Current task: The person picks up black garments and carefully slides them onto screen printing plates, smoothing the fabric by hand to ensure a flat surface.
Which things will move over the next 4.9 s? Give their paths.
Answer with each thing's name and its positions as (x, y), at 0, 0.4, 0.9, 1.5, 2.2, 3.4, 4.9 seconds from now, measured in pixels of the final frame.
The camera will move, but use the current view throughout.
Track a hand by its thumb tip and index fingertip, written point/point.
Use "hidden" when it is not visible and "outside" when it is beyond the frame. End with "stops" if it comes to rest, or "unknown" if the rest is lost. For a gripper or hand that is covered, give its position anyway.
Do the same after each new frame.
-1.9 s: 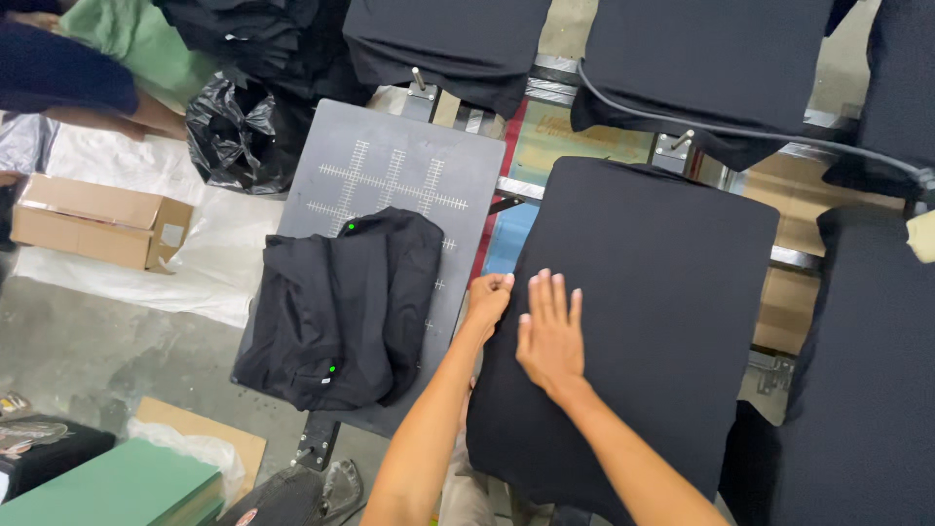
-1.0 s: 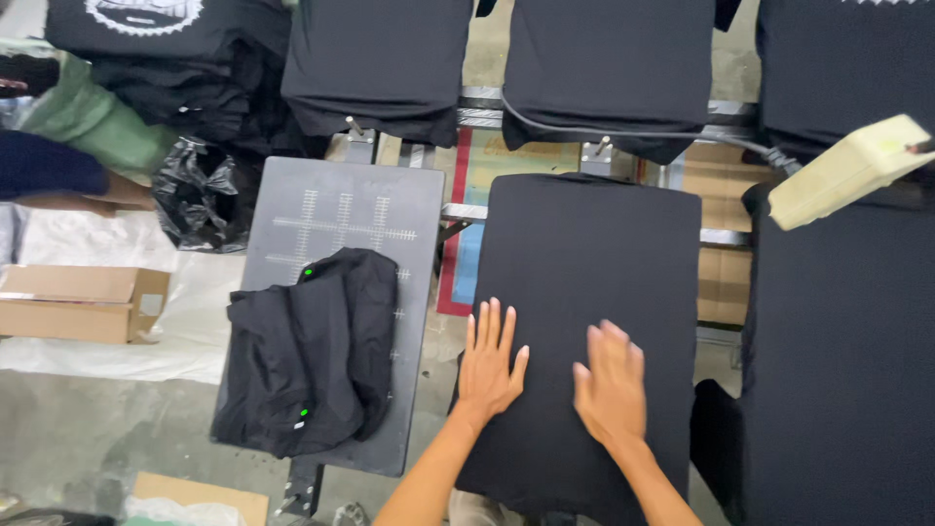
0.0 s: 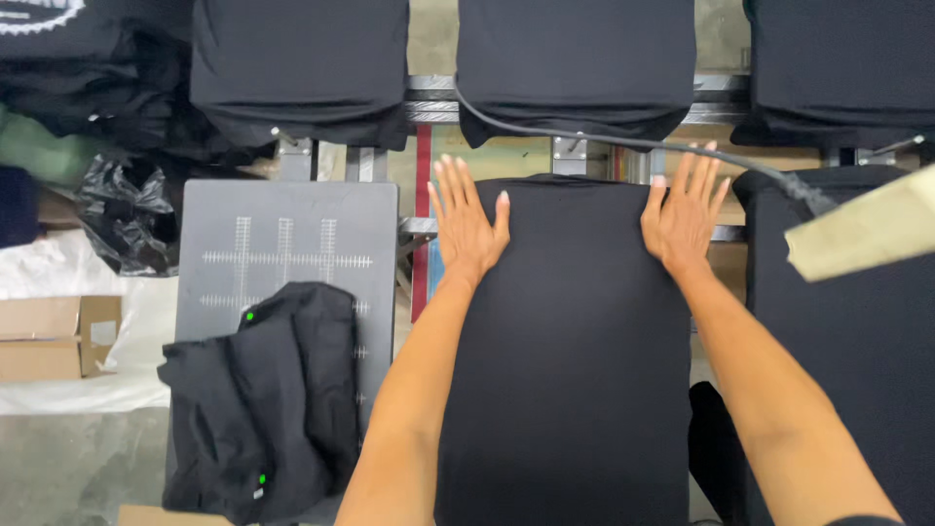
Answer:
black t-shirt: (237, 424) (237, 424) (237, 424) (237, 424) (237, 424) (245, 411) (18, 480)
left hand: (510, 206)/(462, 171) (575, 498)/(564, 439) (561, 507)/(574, 459) (571, 248)/(562, 198) (502, 513)/(470, 464) outside outside
right hand: (657, 190)/(690, 155) (582, 469)/(591, 425) (569, 489)/(570, 439) (596, 232)/(626, 183) (641, 515)/(683, 476) (218, 491)/(241, 476) outside

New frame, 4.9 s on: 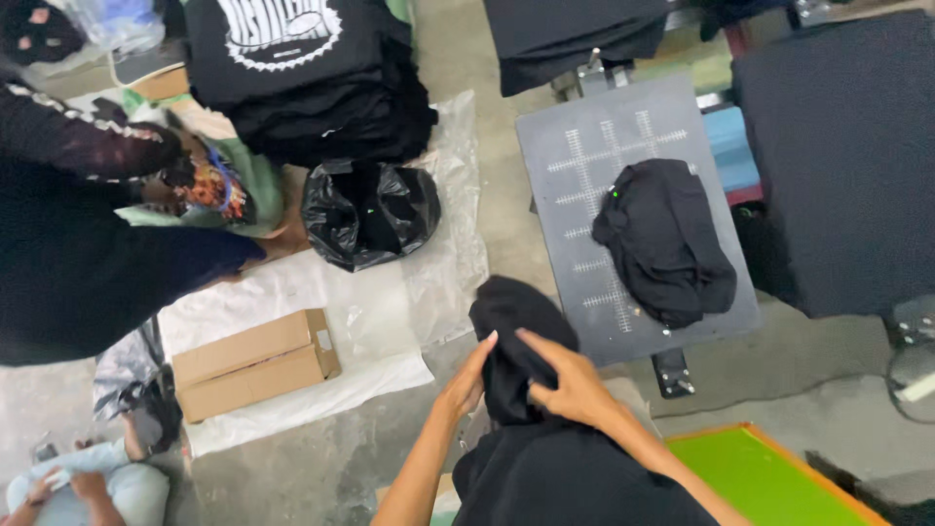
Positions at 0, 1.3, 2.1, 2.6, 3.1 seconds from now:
black t-shirt: (522, 348) (440, 334) (461, 267) (686, 314) outside
black t-shirt: (666, 241) (666, 241) (660, 234) (743, 208) (692, 237)
left hand: (509, 335)/(503, 347) (438, 344)/(422, 337) (446, 268)/(446, 263) (699, 325)/(677, 309) (689, 353)/(682, 340)
right hand: (537, 388)/(526, 339) (642, 331)/(654, 315) (635, 328)/(652, 307) (706, 332)/(706, 301) outside

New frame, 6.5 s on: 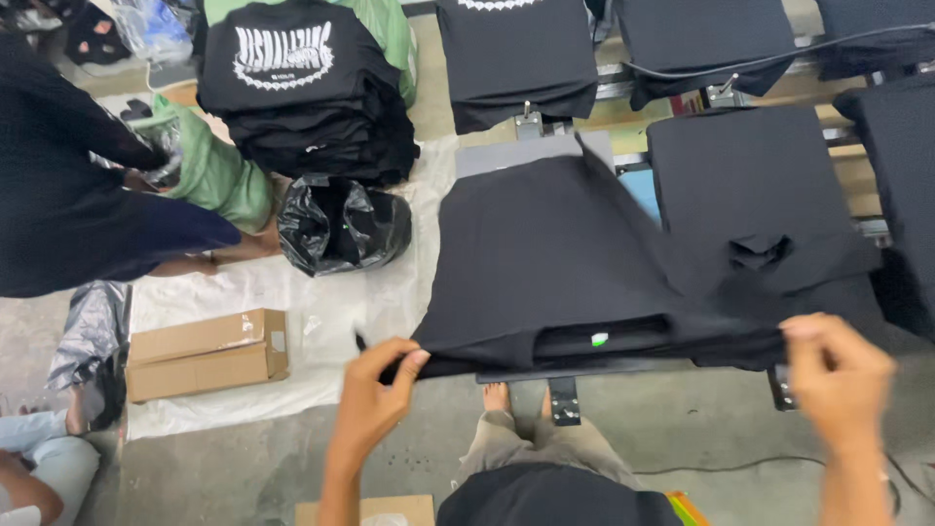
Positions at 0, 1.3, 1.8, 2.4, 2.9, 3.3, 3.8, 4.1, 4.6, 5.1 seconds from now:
black t-shirt: (562, 270) (541, 254) (547, 270) (554, 304) (632, 443) outside (591, 518) (589, 519) (565, 391) (547, 257)
left hand: (424, 363)/(424, 365) (524, 197)/(527, 184) (532, 201)/(531, 200) (454, 260)/(447, 267) outside outside (491, 477)/(484, 475) (482, 453)/(476, 453) (466, 318)/(459, 319) (456, 150)/(449, 153)
right hand: (811, 341)/(790, 347) (543, 194)/(542, 190) (548, 203)/(547, 193) (627, 225)/(639, 232) outside unknown

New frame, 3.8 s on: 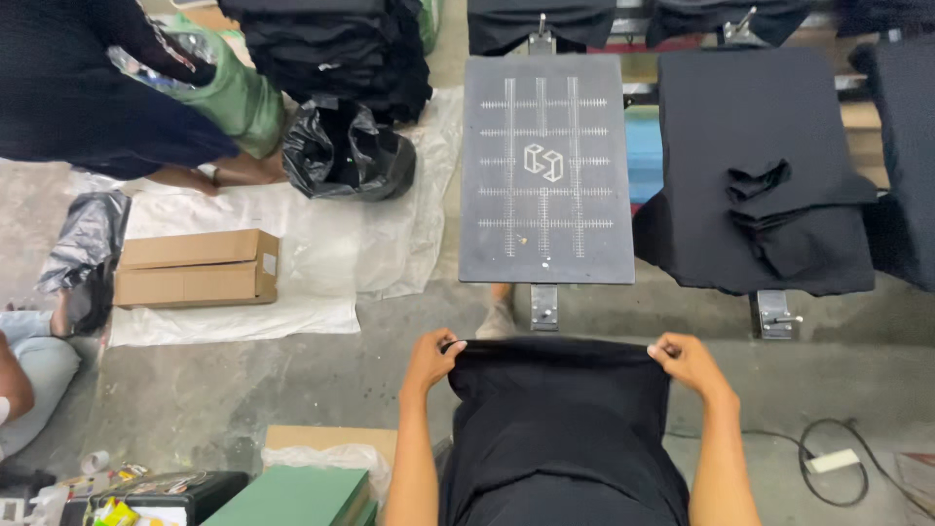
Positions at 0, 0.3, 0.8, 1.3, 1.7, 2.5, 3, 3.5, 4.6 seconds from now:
black t-shirt: (558, 402) (556, 407) (548, 300) (547, 191) (548, 177) (546, 163) (543, 165) (543, 174) (547, 174)
left hand: (465, 352)/(458, 352) (458, 333)/(453, 333) (458, 206)/(452, 208) (469, 51)/(461, 54) (473, 72)/(468, 73) (485, 76)/(465, 76) (454, 270)/(460, 284) (442, 273)/(442, 281) (449, 163)/(450, 168)
right hand: (655, 358)/(655, 362) (654, 338)/(654, 341) (644, 211)/(647, 212) (630, 51)/(634, 51) (630, 66)/(629, 67) (615, 94)/(624, 76) (644, 282)/(631, 296) (652, 281)/(659, 294) (643, 179)/(642, 181)

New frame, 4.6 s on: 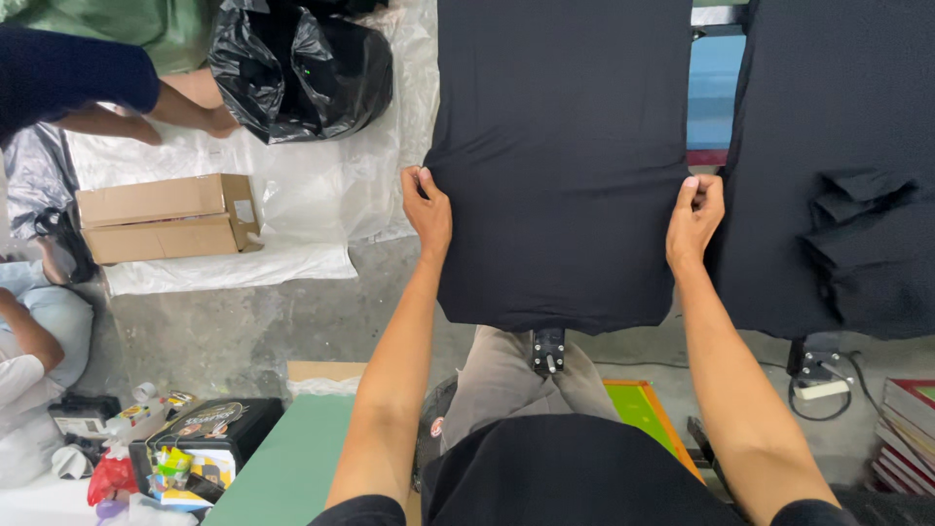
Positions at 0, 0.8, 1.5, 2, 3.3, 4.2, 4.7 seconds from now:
left hand: (423, 179)/(425, 183) (444, 297)/(444, 305) (450, 320)/(446, 322) (435, 307)/(423, 296) (441, 188)/(437, 181) (446, 318)/(446, 321) (437, 219)/(427, 195)
right hand: (695, 191)/(692, 194) (673, 309)/(665, 312) (661, 322)/(661, 327) (681, 294)/(688, 292) (683, 190)/(683, 183) (670, 314)/(668, 317) (680, 222)/(690, 206)

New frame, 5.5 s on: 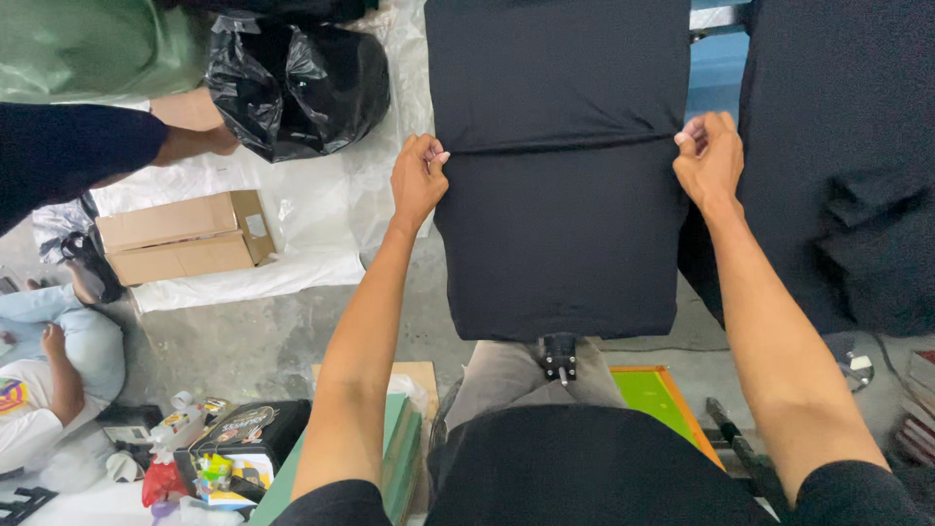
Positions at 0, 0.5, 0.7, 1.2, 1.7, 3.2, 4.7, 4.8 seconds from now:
black t-shirt: (561, 158) (564, 186) (562, 189) (565, 197) (580, 190) (562, 187) stops
left hand: (449, 163)/(441, 165) (487, 242)/(478, 221) (538, 357)/(533, 340) (536, 365)/(529, 362) (536, 375)/(532, 366) (693, 367)/(702, 320) (490, 244)/(444, 230) (510, 267)/(467, 246)
right hand: (679, 145)/(690, 145) (651, 226)/(662, 219) (594, 344)/(597, 338) (593, 358)/(597, 358) (597, 361)/(600, 362) (658, 451)/(655, 444) (650, 231)/(703, 203) (636, 255)/(681, 226)

